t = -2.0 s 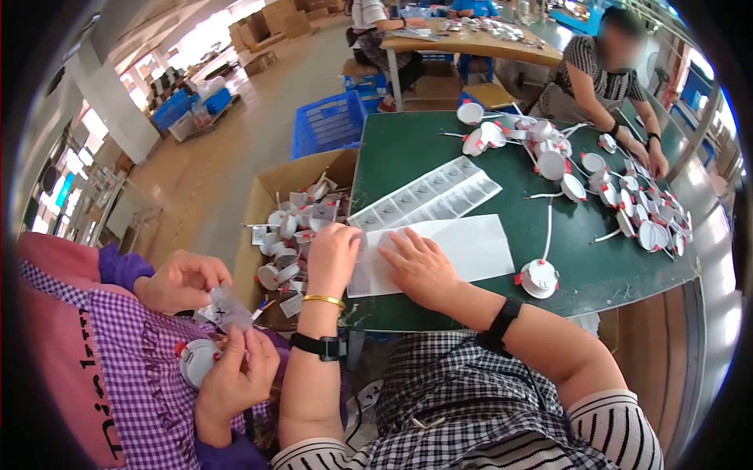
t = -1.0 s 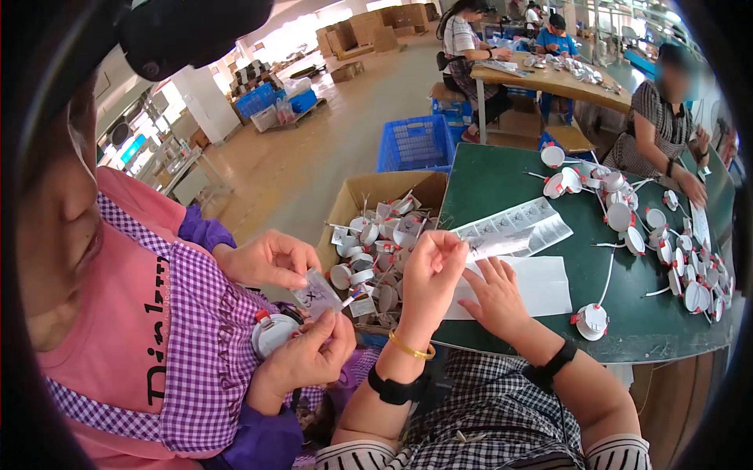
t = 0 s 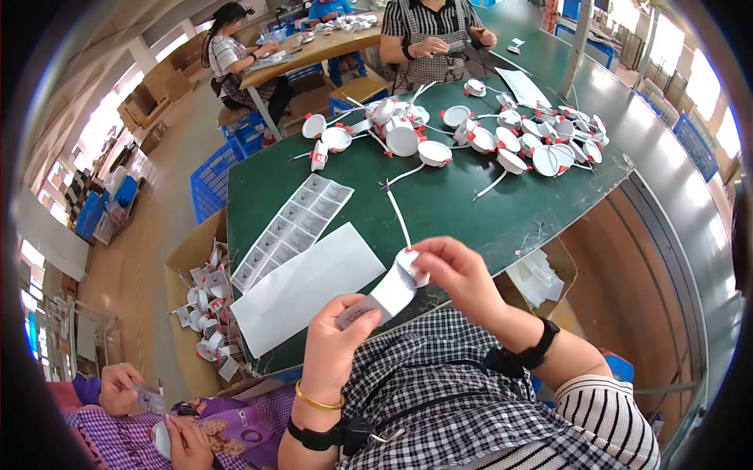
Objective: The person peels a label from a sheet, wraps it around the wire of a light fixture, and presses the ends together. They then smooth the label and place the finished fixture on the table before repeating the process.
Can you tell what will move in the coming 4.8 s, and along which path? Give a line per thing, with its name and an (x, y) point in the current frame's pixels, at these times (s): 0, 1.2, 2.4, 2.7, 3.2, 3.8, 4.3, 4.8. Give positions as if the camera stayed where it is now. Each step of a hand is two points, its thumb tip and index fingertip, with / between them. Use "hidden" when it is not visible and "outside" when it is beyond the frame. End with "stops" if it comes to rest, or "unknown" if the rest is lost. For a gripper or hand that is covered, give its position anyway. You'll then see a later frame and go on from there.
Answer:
white round light fixture with wire: (411, 263) (414, 352) (410, 349) (408, 349) (387, 343) (381, 348) (392, 348) (395, 341)
grey printed label: (384, 296) (379, 300) (377, 296) (371, 296) (350, 292) (338, 306) (340, 309) (352, 303)
left hand: (374, 316)/(369, 300) (369, 303)/(369, 300) (364, 300)/(364, 298) (359, 299)/(360, 297) (339, 298)/(341, 295) (336, 300)/(340, 294) (346, 311)/(343, 296) (327, 316)/(326, 310)
right hand: (422, 260)/(413, 255) (395, 325)/(399, 320) (393, 323)/(397, 318) (388, 324)/(391, 317) (373, 321)/(363, 297) (374, 329)/(361, 301) (380, 325)/(376, 307) (392, 317)/(390, 303)

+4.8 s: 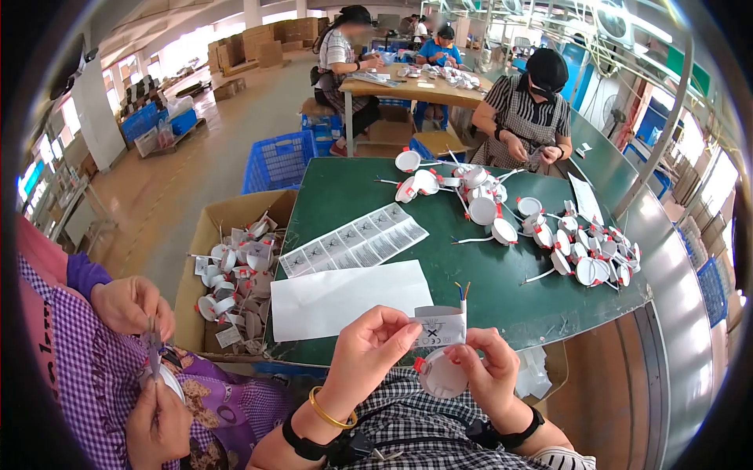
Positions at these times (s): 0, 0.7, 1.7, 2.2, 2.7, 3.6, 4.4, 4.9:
white round light fixture with wire: (442, 374) (441, 379) (438, 357) (449, 357) (445, 354) (421, 355) (417, 356) (427, 361)
grey printed label: (439, 328) (441, 327) (441, 291) (456, 293) (448, 292) (415, 292) (409, 292) (420, 297)
left hand: (414, 331)/(411, 326) (419, 325)/(414, 325) (423, 287)/(422, 290) (441, 290)/(436, 292) (431, 288)/(419, 284) (397, 295)/(378, 283) (407, 293)/(411, 288) (414, 301)/(416, 298)
right hand: (454, 351)/(458, 339) (458, 354)/(459, 342) (466, 310)/(458, 304) (478, 313)/(469, 307) (472, 310)/(463, 304) (444, 309)/(435, 302) (438, 312)/(429, 301) (449, 312)/(439, 305)

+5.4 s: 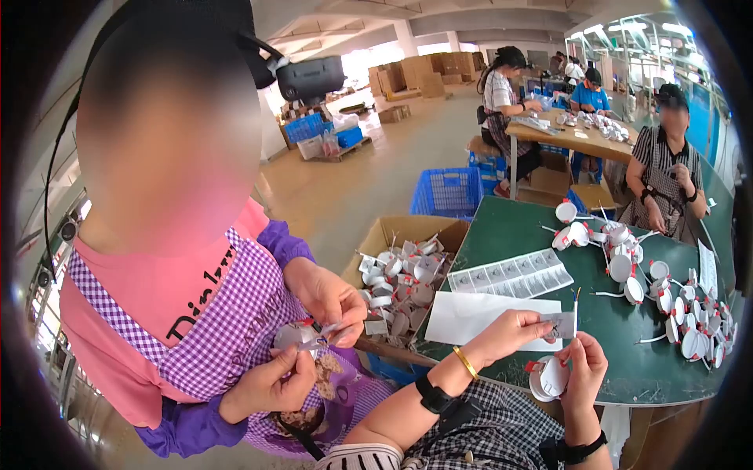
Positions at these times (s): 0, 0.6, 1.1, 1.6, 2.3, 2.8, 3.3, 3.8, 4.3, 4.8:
white round light fixture with wire: (548, 378) (549, 377) (553, 378) (556, 376) (554, 378) (567, 385) (571, 386) (555, 378) (517, 355) hidden
blank white backing sheet: (482, 320) (482, 320) (482, 320) (482, 320) (482, 320) (482, 320) (482, 320) (482, 320) (482, 320) (546, 329)
grey printed label: (558, 325) (560, 326) (563, 328) (565, 328) (566, 330) (575, 336) (577, 338) (562, 329) (510, 316) hidden
left hand: (548, 328)/(552, 330) (551, 326)/(554, 335) (553, 328)/(555, 336) (556, 328)/(560, 334) (557, 329)/(556, 342) (584, 331)/(582, 333) (578, 332)/(575, 333) (554, 337)/(555, 339) (515, 318)/(518, 314) (401, 240)/(399, 231)
right hand: (575, 341)/(571, 335) (577, 341)/(571, 335) (580, 342)/(574, 336) (583, 341)/(577, 336) (583, 343)/(578, 338) (590, 351)/(585, 344) (591, 346)/(586, 349) (576, 336)/(569, 340) (528, 325)/(526, 317) (599, 362)/(603, 357)

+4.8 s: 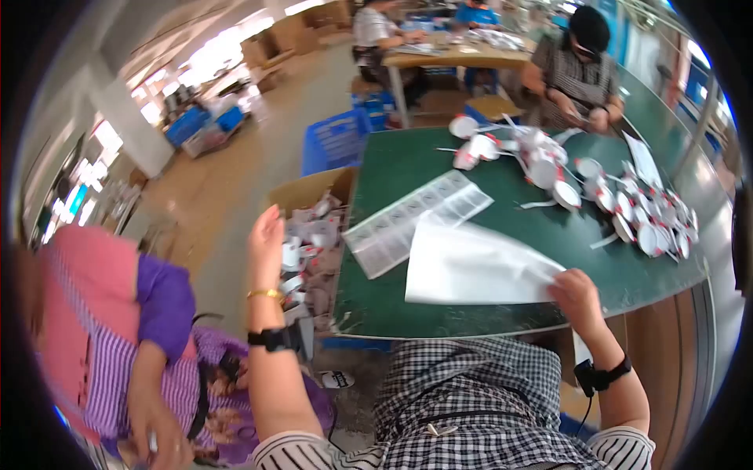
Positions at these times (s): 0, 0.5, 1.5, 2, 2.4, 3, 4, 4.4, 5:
white round light fixture with wire: (566, 195) (566, 195) (532, 255) (508, 304) (497, 302) stops
blank white backing sheet: (476, 266) (611, 370) hidden hidden hidden hidden hidden hidden hidden
sheet of printed labels: (414, 219) (414, 219) (414, 219) (414, 219) (414, 219) (414, 219) (424, 191) (442, 325) (476, 371)
left hand: (275, 219)/(272, 209) (442, 241)/(443, 237) (536, 240)/(534, 246) (470, 320)/(471, 311) (492, 320)/(498, 296) (498, 312)/(498, 290) (401, 185)/(397, 183) (390, 308)/(392, 294) (487, 377)/(489, 364)
right hand: (553, 288)/(555, 281) (612, 399)/(612, 400) (610, 323)/(612, 308) (523, 292)/(519, 277) (504, 262)/(499, 265) (515, 251)/(510, 252) (569, 283)/(568, 263) (521, 313)/(521, 276) (529, 377)/(531, 357)

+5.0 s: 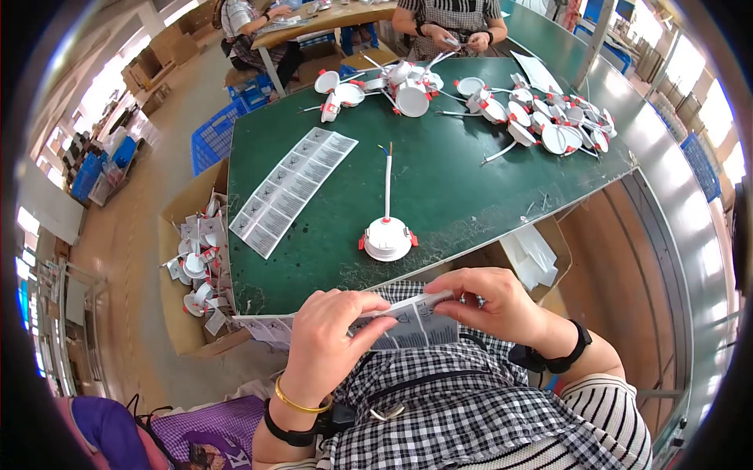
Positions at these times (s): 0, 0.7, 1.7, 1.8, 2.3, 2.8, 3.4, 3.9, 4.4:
sheet of printed labels: (382, 322) (409, 307) (409, 314) (404, 311) (399, 324) (399, 331) (394, 310) (377, 295) (284, 225)
grey printed label: hidden hidden hidden hidden hidden hidden (487, 289) (474, 274) (344, 193)
left hand: (389, 326)/(381, 310) (412, 309)/(402, 304) (405, 312)/(396, 306) (381, 315)/(374, 308) (380, 322)/(377, 309) (380, 325)/(374, 318) (291, 303)/(293, 305) (254, 299)/(261, 302) (195, 241)/(201, 238)
right hand: (440, 313)/(432, 290) (458, 291)/(466, 278) (454, 310)/(451, 300) (457, 307)/(459, 299) (447, 314)/(448, 301) (451, 316)/(457, 307) (480, 288)/(472, 260) (482, 256)/(480, 248) (398, 207)/(393, 197)

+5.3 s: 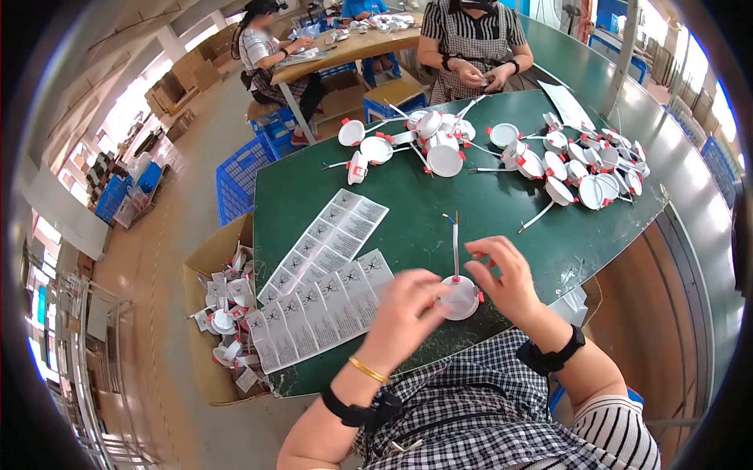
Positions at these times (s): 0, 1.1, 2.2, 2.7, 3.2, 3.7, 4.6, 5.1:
white round light fixture with wire: (458, 297) (458, 297) (465, 299) (460, 383) (467, 405) stops
grey printed label: (379, 274) (388, 371) (437, 330) (439, 329) (445, 342) stops
left hand: (447, 309)/(447, 291) (377, 410)/(377, 409) (422, 350)/(417, 337) (420, 350)/(414, 339) (428, 351)/(423, 343) (431, 348)/(428, 341) stops
right hand: (466, 272)/(468, 260) (381, 263)/(374, 251) (481, 290)/(474, 267) (446, 351)/(447, 352) (453, 372)/(458, 378) (454, 370)/(456, 376) unknown

